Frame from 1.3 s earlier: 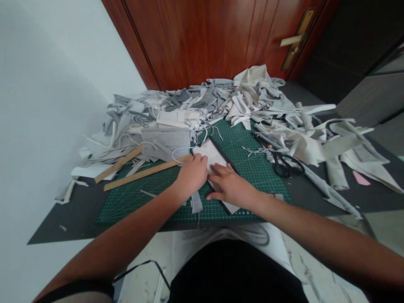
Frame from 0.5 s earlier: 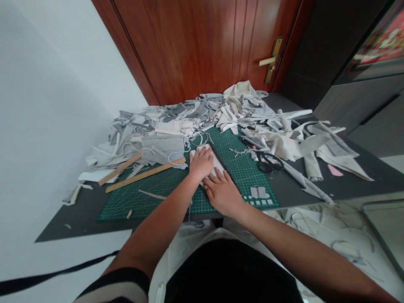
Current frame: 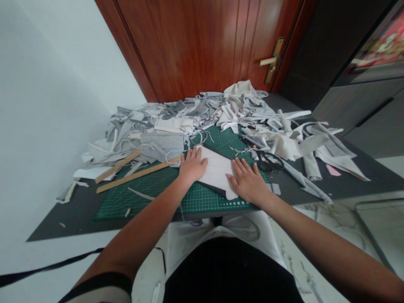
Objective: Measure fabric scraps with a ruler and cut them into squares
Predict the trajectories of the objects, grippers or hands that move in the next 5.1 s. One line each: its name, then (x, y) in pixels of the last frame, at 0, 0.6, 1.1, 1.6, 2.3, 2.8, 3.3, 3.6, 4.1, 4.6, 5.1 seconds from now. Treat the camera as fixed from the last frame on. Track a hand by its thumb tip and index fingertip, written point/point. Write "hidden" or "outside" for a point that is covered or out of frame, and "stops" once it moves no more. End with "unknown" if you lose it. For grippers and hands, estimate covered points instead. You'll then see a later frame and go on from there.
black and white fabric piece: (217, 172) (214, 165) (214, 169) (219, 134) (206, 106) stops
small grey fabric piece: (162, 146) (162, 146) (162, 146) (165, 150) (152, 143) (152, 130) (135, 124) (150, 118) (152, 110) (168, 121) (195, 109)
left hand: (206, 159)/(200, 148) (194, 154)/(194, 153) (188, 146)/(193, 141) (149, 153)/(145, 141) (139, 130)/(143, 132) (136, 116)/(135, 115) (127, 104)/(124, 95) (129, 112)/(130, 109) (119, 82)/(115, 81) (164, 96)/(163, 96) (165, 125)/(163, 127)
right hand: (230, 175)/(232, 161) (239, 170)/(231, 164) (226, 174)/(227, 166) (218, 136)/(215, 133) (157, 139)/(151, 129) (152, 107)/(152, 110) (130, 101)/(131, 99) (143, 92)/(145, 93) (173, 87)/(174, 82) (160, 104)/(160, 97) (206, 94)/(206, 99)

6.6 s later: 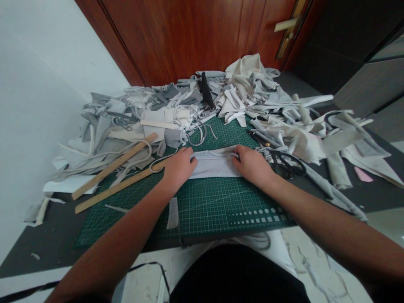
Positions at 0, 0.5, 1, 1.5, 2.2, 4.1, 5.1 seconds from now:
small grey fabric piece: (215, 163) (215, 162) (214, 154) (214, 157) (211, 154) hidden hidden
left hand: (193, 158)/(193, 159) (206, 173)/(206, 165) (191, 154)/(192, 151) (181, 140)/(180, 141) (202, 144)/(196, 145) (109, 111)/(111, 101) (83, 109)/(83, 110)
right hand: (236, 157)/(235, 157) (226, 170)/(225, 164) (243, 143)/(237, 143) (255, 134)/(254, 139) (220, 134)/(222, 132) (253, 76)/(267, 74) unknown

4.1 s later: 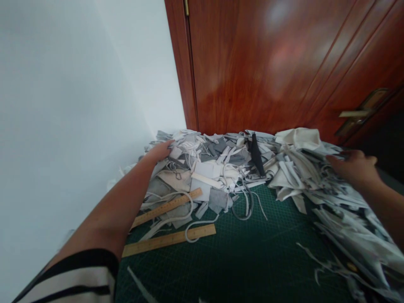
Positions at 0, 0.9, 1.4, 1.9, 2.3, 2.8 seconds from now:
large grey cloth: hidden (163, 147) (154, 138) (210, 179) (235, 202) (252, 245)
left hand: (170, 150)/(174, 141) (153, 145)/(152, 145) (141, 120)/(145, 115) (201, 137)/(208, 135) (202, 159)/(194, 159) (232, 210)/(222, 201)

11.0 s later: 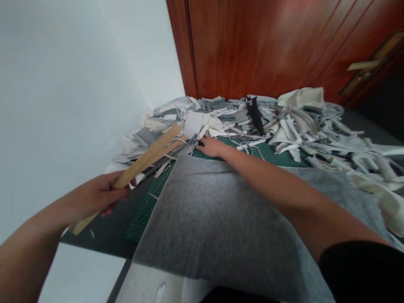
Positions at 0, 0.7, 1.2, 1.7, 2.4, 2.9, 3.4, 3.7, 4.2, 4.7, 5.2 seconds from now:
large grey cloth: (246, 223) (255, 223) (253, 224) (253, 224) (243, 220) (245, 218) (241, 209) stops
wooden ruler: (161, 155) (195, 153) (215, 147) (230, 182) (225, 178) (229, 174) (250, 180) (271, 183) (281, 189) (294, 190) (297, 189)
long wooden ruler: (129, 176) (148, 160) stops
black scissors: hidden hidden (343, 218) (376, 195) (391, 205) stops
left hand: (132, 191)/(135, 185) (187, 165)/(189, 159) (209, 165)/(208, 167) (241, 173)/(236, 179) (234, 168)/(236, 159) (244, 166)/(238, 157) (262, 165)/(257, 155) (262, 158)/(266, 154) (261, 163)/(266, 154) (267, 163)/(268, 159) (272, 158)/(274, 153)

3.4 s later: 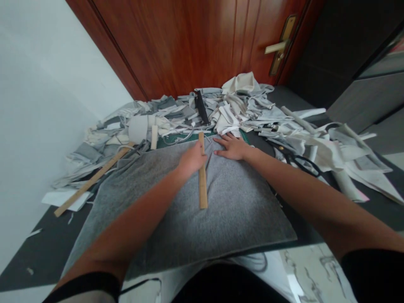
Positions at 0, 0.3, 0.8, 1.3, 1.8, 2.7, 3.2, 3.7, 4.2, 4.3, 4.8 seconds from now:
large grey cloth: (186, 205) (186, 205) (186, 205) (186, 205) (186, 205) (186, 205) (179, 201) (179, 201) (170, 202) stops
wooden ruler: (203, 171) (219, 168) (226, 171) (236, 170) (238, 168) (238, 179) (240, 182) (250, 201) (201, 228) (204, 227) (213, 222)
left hand: (206, 155)/(202, 146) (206, 149)/(211, 143) (205, 153)/(211, 144) (211, 152)/(213, 148) (214, 146)/(216, 141) (210, 147)/(209, 131) (218, 154)/(222, 139) (215, 157)/(221, 156) (196, 158)/(197, 160) (196, 157)/(197, 159) (199, 159)/(199, 159)
right hand: (214, 151)/(214, 137) (209, 156)/(209, 142) (217, 157)/(217, 145) (226, 153)/(225, 144) (224, 153)/(226, 144) (224, 154)/(228, 148) (238, 147)/(244, 143) (214, 165)/(210, 166) (204, 176)/(197, 168) (208, 164)/(202, 157) (196, 155)/(191, 150)

